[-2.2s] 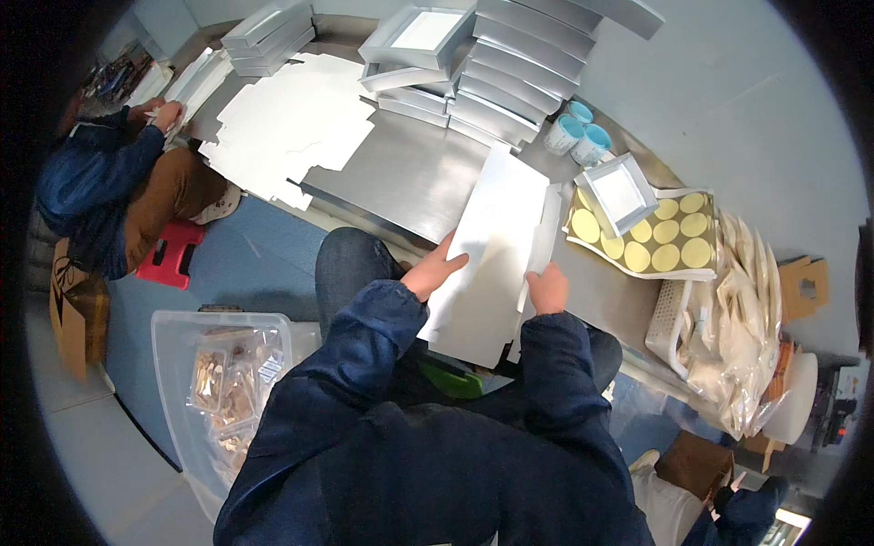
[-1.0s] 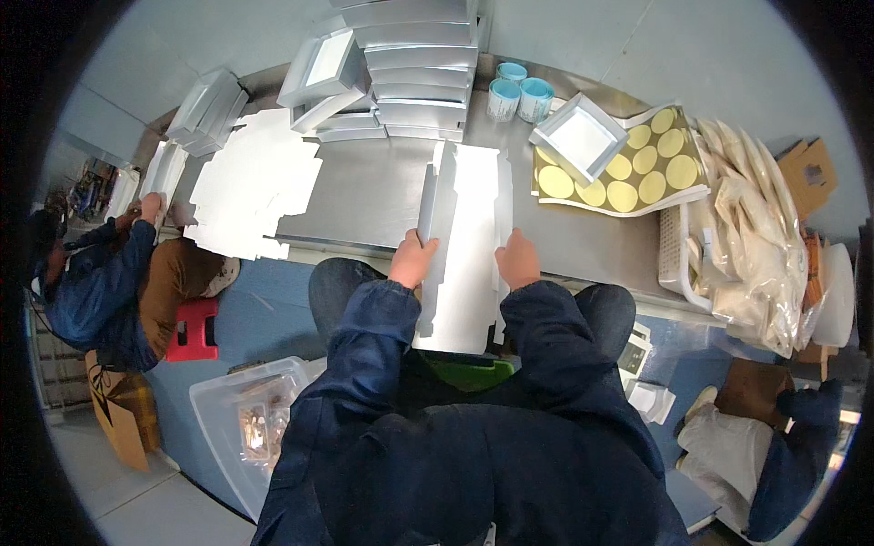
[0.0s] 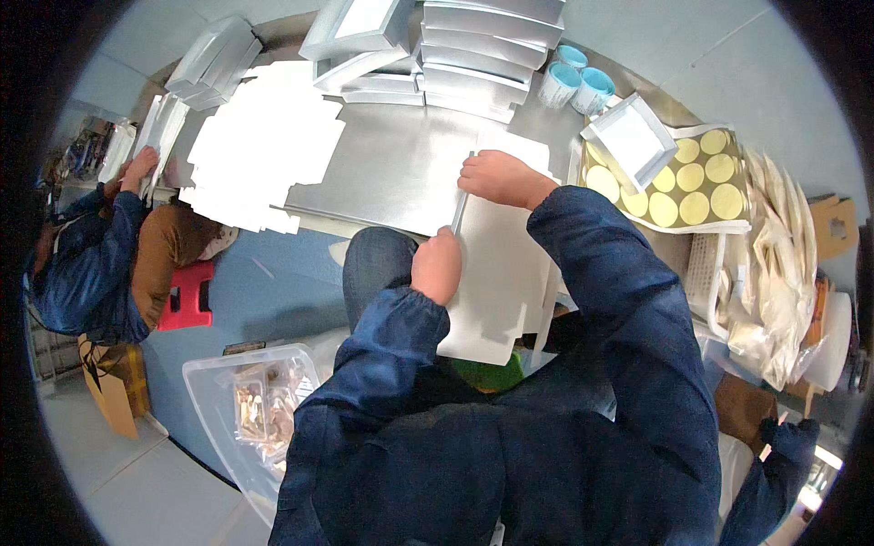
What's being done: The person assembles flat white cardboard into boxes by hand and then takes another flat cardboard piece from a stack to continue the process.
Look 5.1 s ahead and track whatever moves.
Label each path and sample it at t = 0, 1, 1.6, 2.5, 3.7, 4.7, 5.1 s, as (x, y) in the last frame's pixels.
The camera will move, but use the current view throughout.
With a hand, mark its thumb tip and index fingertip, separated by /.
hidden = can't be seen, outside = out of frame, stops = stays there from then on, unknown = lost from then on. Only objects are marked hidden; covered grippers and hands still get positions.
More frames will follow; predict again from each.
left hand: (447, 245)/(442, 245) (446, 267)/(448, 264) (441, 267)/(446, 272) (448, 282)/(449, 280) (455, 303)/(455, 292) (453, 272)/(461, 263) (456, 270)/(462, 262)
right hand: (475, 184)/(478, 187) (470, 196)/(464, 190) (560, 274)/(546, 262) (538, 311)/(542, 289) (521, 277)/(526, 275) (541, 288)/(532, 263) (536, 305)/(521, 269)

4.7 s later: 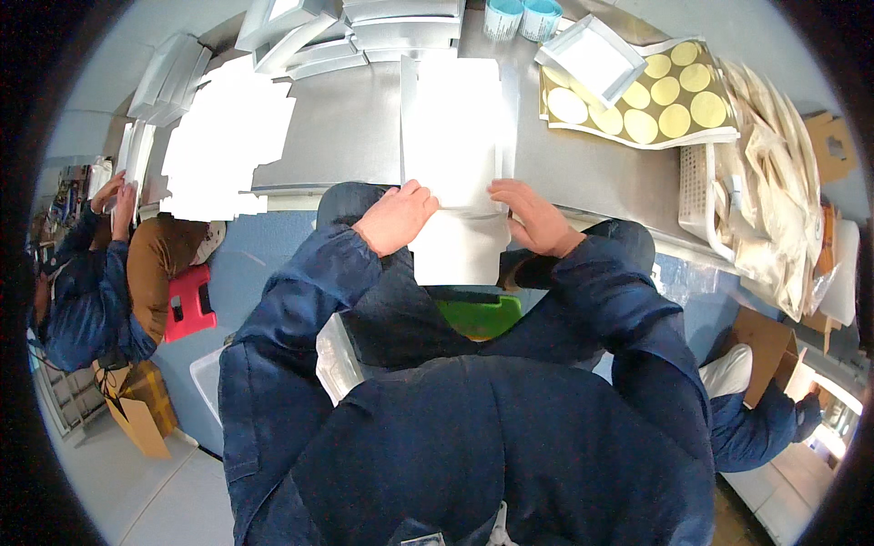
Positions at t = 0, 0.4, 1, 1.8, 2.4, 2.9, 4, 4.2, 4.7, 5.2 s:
left hand: (422, 219)/(429, 209) (423, 215)/(429, 206) (403, 259)/(407, 226) (420, 240)/(425, 229) (419, 241)/(425, 229) (417, 244)/(438, 214) (438, 205)/(440, 205) (438, 205)/(438, 206) (444, 207)/(439, 207) (431, 212)/(433, 206)
right hand: (516, 221)/(501, 195) (517, 242)/(491, 204) (512, 241)/(488, 212) (515, 228)/(514, 194) (536, 242)/(517, 211) (537, 217)/(528, 210) (492, 215)/(501, 212) (494, 211)/(502, 210) (496, 207)/(499, 207) (498, 184)/(505, 161)

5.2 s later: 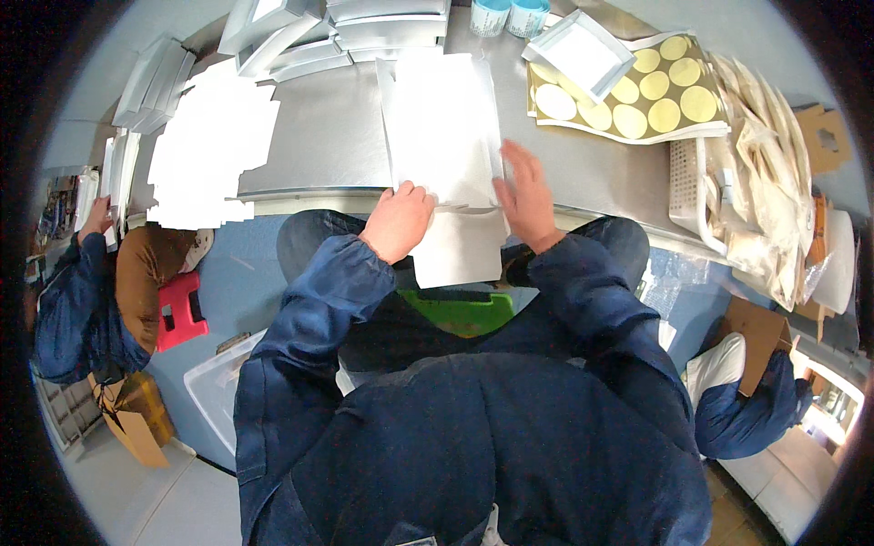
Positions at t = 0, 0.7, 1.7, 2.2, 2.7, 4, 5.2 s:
white and silver cardboard box blank: (447, 154) (444, 144) (455, 148) (447, 154) (451, 163) (448, 162) (427, 159)
left hand: (420, 213)/(422, 206) (409, 164)/(391, 135) (417, 157)/(393, 135) (415, 146)/(400, 140) (417, 149)/(392, 138) (408, 159)/(395, 162) (381, 166)/(377, 162)
right hand: (488, 182)/(494, 159) (486, 132)/(496, 131) (406, 113)/(401, 113) (412, 114)/(401, 109) (402, 115)/(400, 114) (402, 131)/(406, 130) (379, 138)/(373, 131)

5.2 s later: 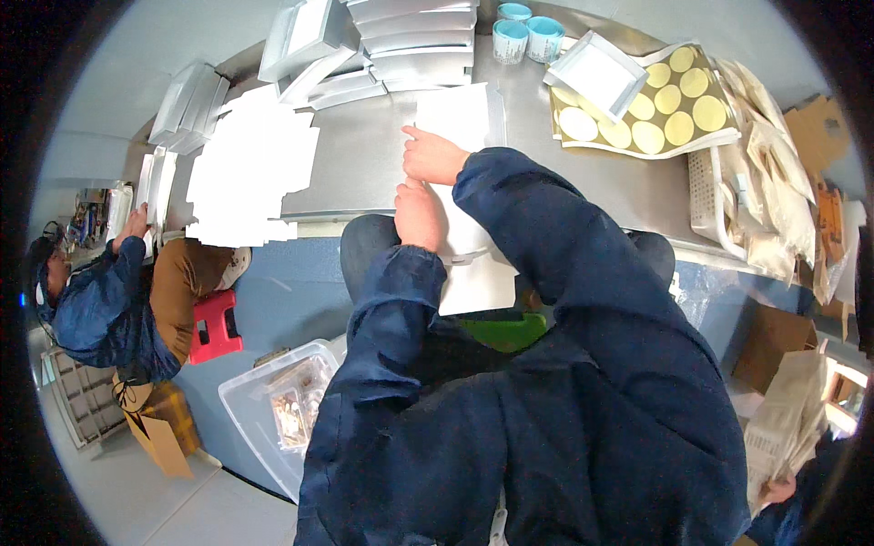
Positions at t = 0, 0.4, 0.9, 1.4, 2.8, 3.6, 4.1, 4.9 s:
white and silver cardboard box blank: (462, 183) (465, 184) (477, 186) (475, 186) (482, 183) stops
left hand: (418, 190)/(415, 187) (418, 194)/(414, 192) (438, 190)/(435, 187) (443, 184)/(442, 184) (426, 240)/(448, 225) (449, 246)/(463, 232) (444, 243)/(449, 235) (449, 246)/(450, 236)
right hand: (416, 163)/(410, 157) (489, 139)/(488, 123) (511, 165)/(513, 166) (508, 167)/(513, 165) (535, 262)/(524, 245) (539, 241)/(535, 227) (540, 235)/(534, 223) (534, 245)/(515, 227)

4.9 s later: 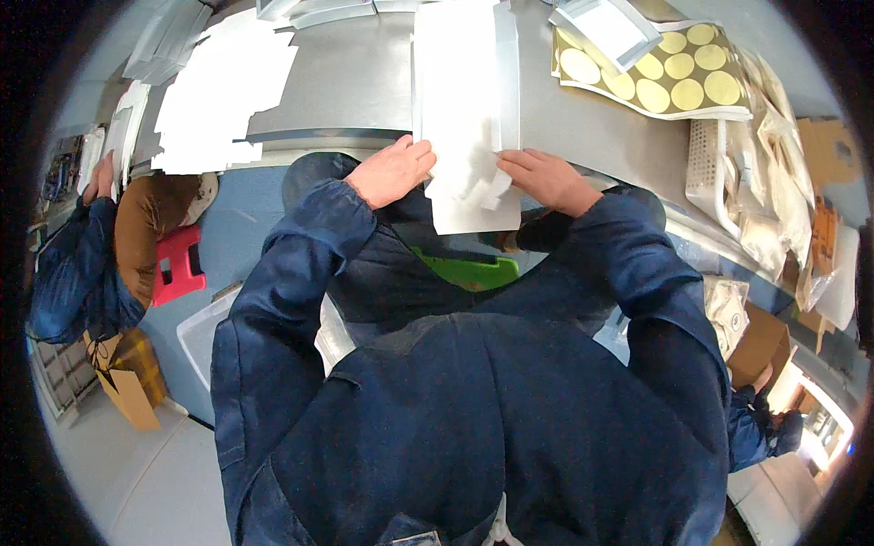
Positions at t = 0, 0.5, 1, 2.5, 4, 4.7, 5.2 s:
white and silver cardboard box blank: (467, 106) (466, 103) (465, 101) (464, 99) (470, 96) (468, 87) (466, 84)
left hand: (424, 173)/(427, 162) (434, 175)/(429, 172) (442, 167)/(435, 166) (432, 167)/(428, 158) (415, 166)/(433, 151) (432, 169)/(429, 160) (438, 142)/(427, 124)
right hand: (517, 182)/(498, 159) (507, 170)/(510, 165) (502, 167)/(510, 165) (514, 169)/(507, 153) (525, 185)/(514, 162) (516, 171)/(513, 154) (506, 145)/(518, 117)

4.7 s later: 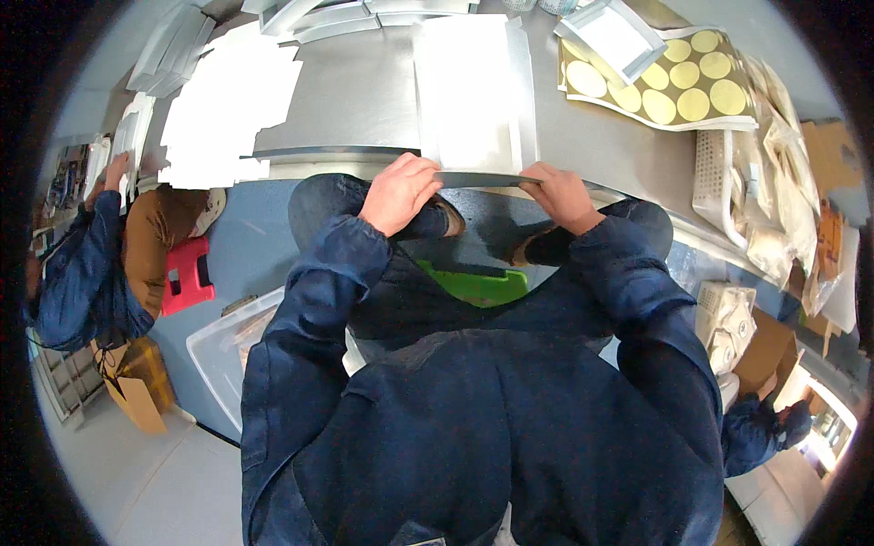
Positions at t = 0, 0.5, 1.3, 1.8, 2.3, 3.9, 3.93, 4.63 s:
white and silver cardboard box blank: (475, 104) (472, 101) (478, 102) (479, 104) (481, 108) (521, 125) stops
left hand: (440, 188)/(437, 179) (446, 161)/(434, 143) (469, 197)/(483, 170) (469, 204)/(480, 185) (494, 210)/(503, 198) (482, 211)/(497, 209) stops
right hand: (523, 188)/(521, 171) (514, 162)/(525, 134) (528, 195)/(512, 171) (526, 204)/(516, 188) (517, 162)/(512, 160) (524, 193)/(525, 194) (524, 193)/(525, 194) (518, 199)/(517, 199)

